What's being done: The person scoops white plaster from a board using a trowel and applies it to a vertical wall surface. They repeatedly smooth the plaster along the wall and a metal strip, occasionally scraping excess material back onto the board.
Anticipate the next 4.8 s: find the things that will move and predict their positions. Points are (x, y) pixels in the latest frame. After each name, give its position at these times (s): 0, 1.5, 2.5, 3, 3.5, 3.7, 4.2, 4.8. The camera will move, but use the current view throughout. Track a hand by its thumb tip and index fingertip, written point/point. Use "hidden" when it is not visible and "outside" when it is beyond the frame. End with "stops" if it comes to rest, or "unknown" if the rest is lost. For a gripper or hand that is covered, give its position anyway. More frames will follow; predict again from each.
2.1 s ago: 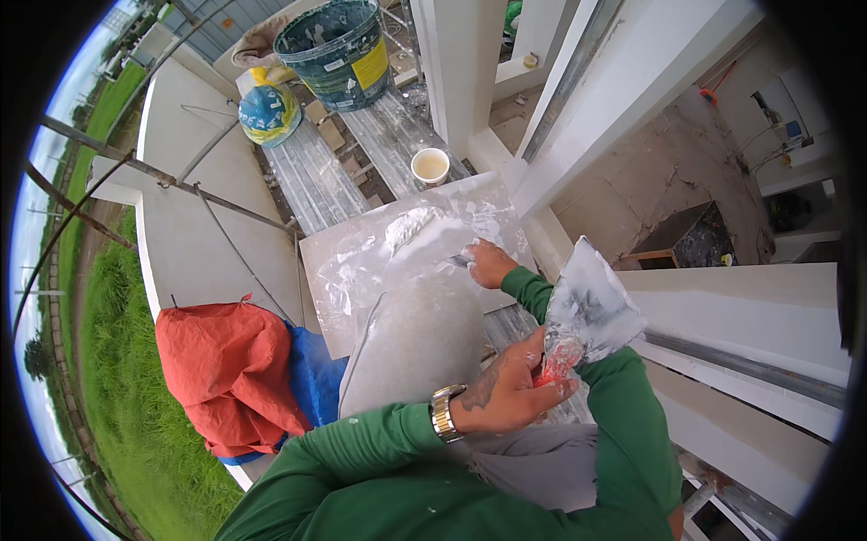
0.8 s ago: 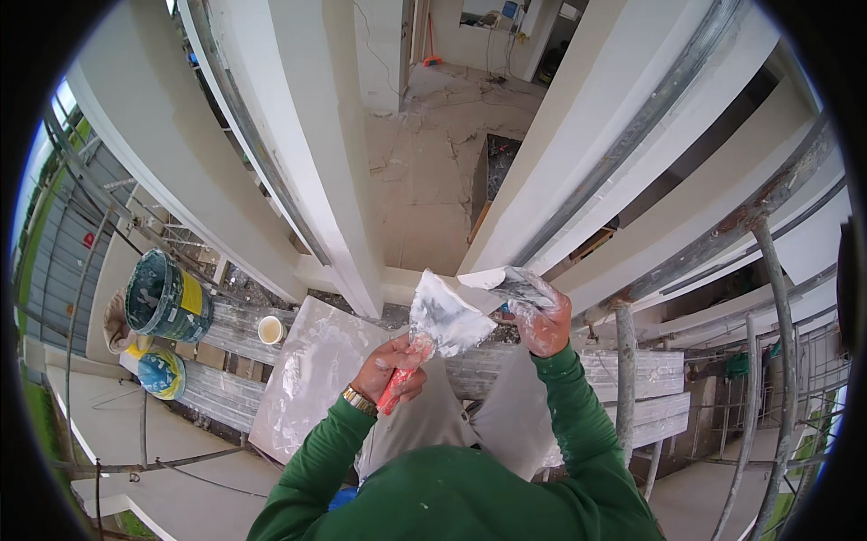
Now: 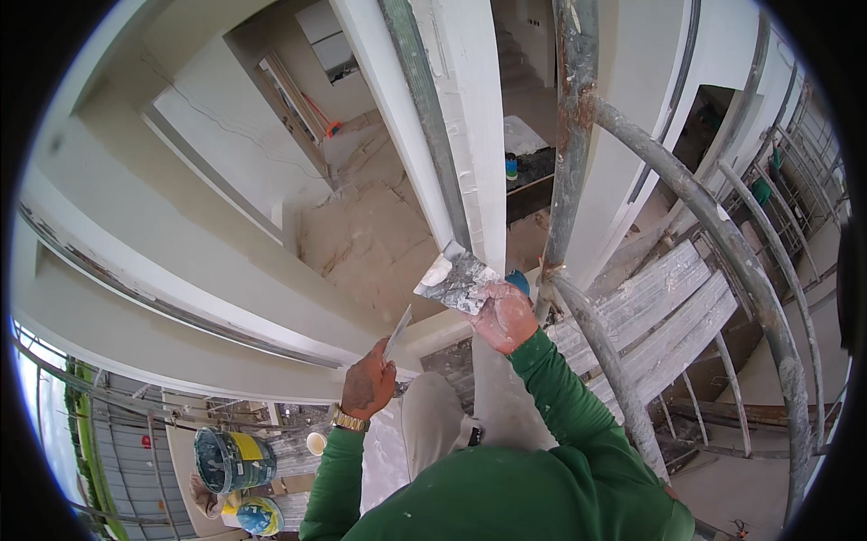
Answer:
red-handled putty knife: (396, 337) (377, 346) (358, 395) (365, 396) (369, 388) (371, 390) (344, 412) (344, 437)
flat rectangular metal scraper: (457, 280) (427, 308) (467, 69) (446, 78) (436, 103) (399, 278) (434, 349) (453, 310)
left hand: (392, 364)/(389, 340) (361, 385)/(370, 363) (358, 420)/(353, 421) (366, 422)/(364, 415) (366, 417)/(366, 409) (364, 417)/(369, 399) (339, 434)/(343, 429) (350, 446)/(354, 440)
right hand: (478, 288)/(462, 262) (468, 330)/(428, 307) (480, 69)/(490, 60) (454, 99)/(466, 79) (446, 128)/(450, 103) (439, 295)/(412, 266) (449, 359)/(437, 347) (471, 312)/(462, 302)

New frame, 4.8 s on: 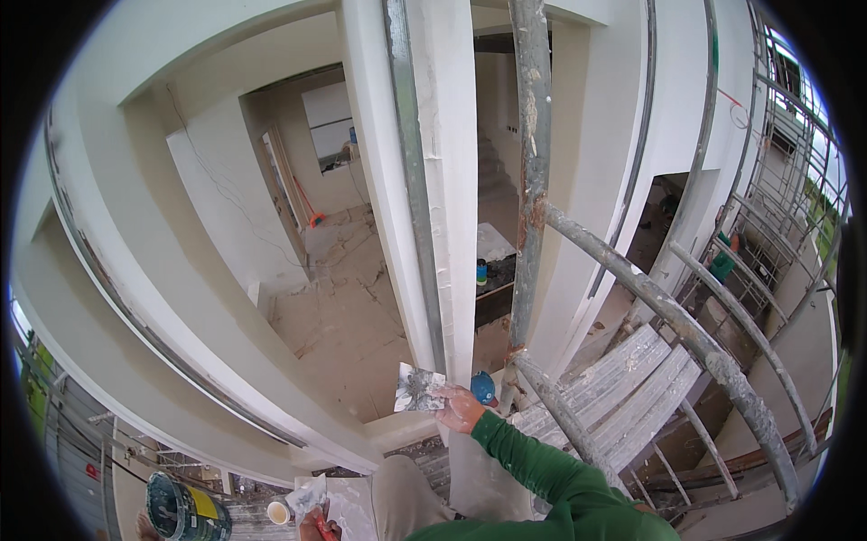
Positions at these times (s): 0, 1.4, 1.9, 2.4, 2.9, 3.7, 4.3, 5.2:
red-handled putty knife: (310, 503) (369, 438) (328, 454) (317, 465) (314, 460) (345, 478) (321, 438) (342, 452)
flat rectangular metal scraper: (421, 390) (476, 362) (369, 470) outside (339, 530) (401, 410) (361, 419) (448, 161)
left hand: (316, 512)/(320, 507) (384, 455)/(378, 451) (347, 474)/(339, 461) (337, 486)/(330, 476) (335, 472)/(325, 464) (350, 501)/(350, 497) (309, 484)/(322, 459) (350, 478)/(344, 461)
right hand: (437, 392)/(429, 383) (489, 369)/(482, 361) (377, 464)/(366, 466) outside (338, 513)/(335, 512) (418, 408)/(400, 393) (389, 434)/(358, 428) (446, 186)/(447, 161)

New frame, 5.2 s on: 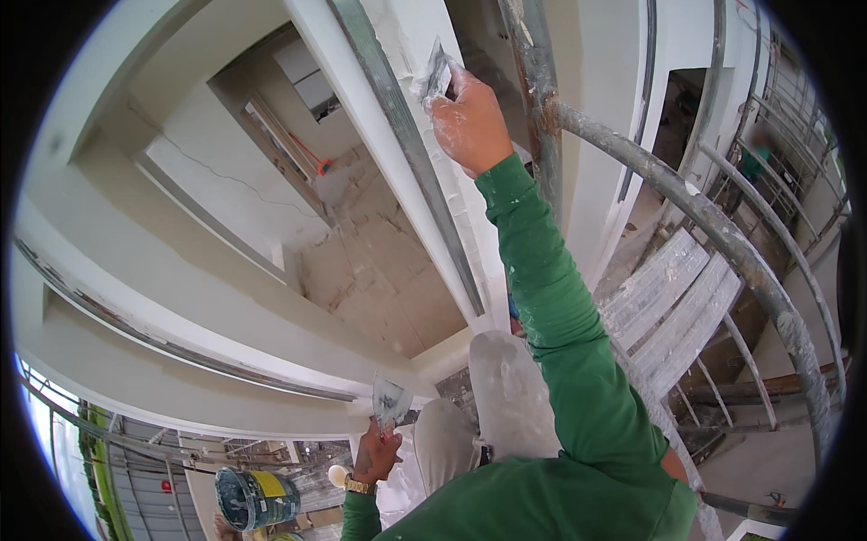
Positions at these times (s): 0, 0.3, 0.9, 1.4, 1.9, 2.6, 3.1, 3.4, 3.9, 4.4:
red-handled putty knife: (389, 410) (382, 423) (381, 382) (363, 347) (372, 358) (339, 433) (362, 429) (372, 443) (394, 492) (381, 427)
flat rectangular metal scraper: (435, 74) (392, 36) (408, 171) (473, 293) (437, 174) (444, 61) (418, 232) (415, 264) (464, 243) (401, 341)
left hand: (400, 436)/(392, 418) (395, 449)/(385, 429) (380, 418)/(381, 404) (369, 388)/(366, 358) (385, 395)/(375, 365) (359, 455)/(353, 446) (370, 448)/(368, 445) (381, 462)/(377, 456) (405, 507)/(403, 500) (405, 447)/(392, 432)
right hand: (438, 104)/(434, 75) (382, 64)/(399, 46) (441, 204)/(416, 157) (498, 321)/(469, 293) (453, 209)/(438, 176) (450, 56)/(465, 45) (425, 242)/(426, 226) (423, 267)/(425, 256) (474, 242)/(468, 224) (412, 338)/(402, 336)

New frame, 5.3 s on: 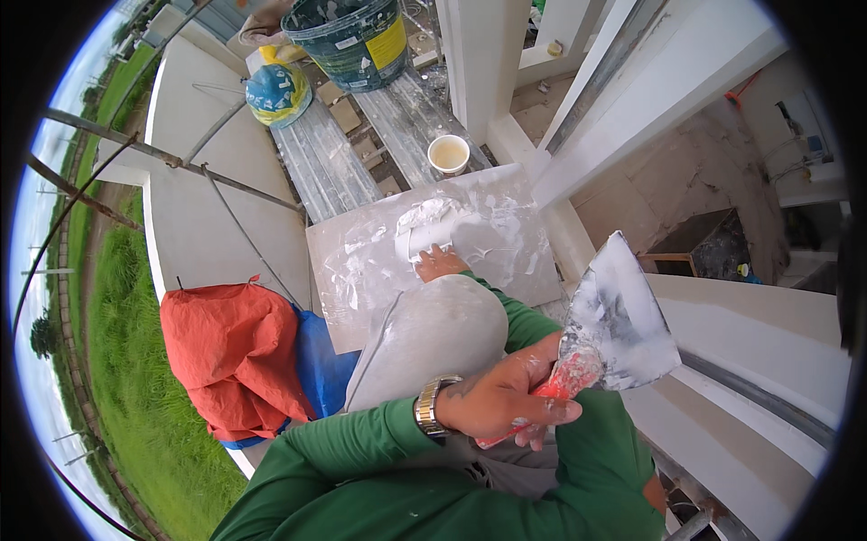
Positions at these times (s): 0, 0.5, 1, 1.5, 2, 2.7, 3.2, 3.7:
red-handled putty knife: (606, 333) (649, 327) (732, 480) (738, 393) (675, 368) (778, 479) (750, 537) (782, 473)
flat rectangular metal scraper: (432, 246) (712, 282) (759, 469) hidden hidden hidden hidden (770, 515)
left hand: (575, 412)/(595, 352) (614, 358)/(636, 335) (701, 493)/(725, 470) (710, 409)/(736, 381) (635, 399)/(658, 368) (755, 503)/(769, 478) outside/(734, 538) (740, 517)/(762, 476)
right hand: (446, 246)/(442, 240) (715, 319)/(722, 282) (726, 495)/(762, 482) unknown

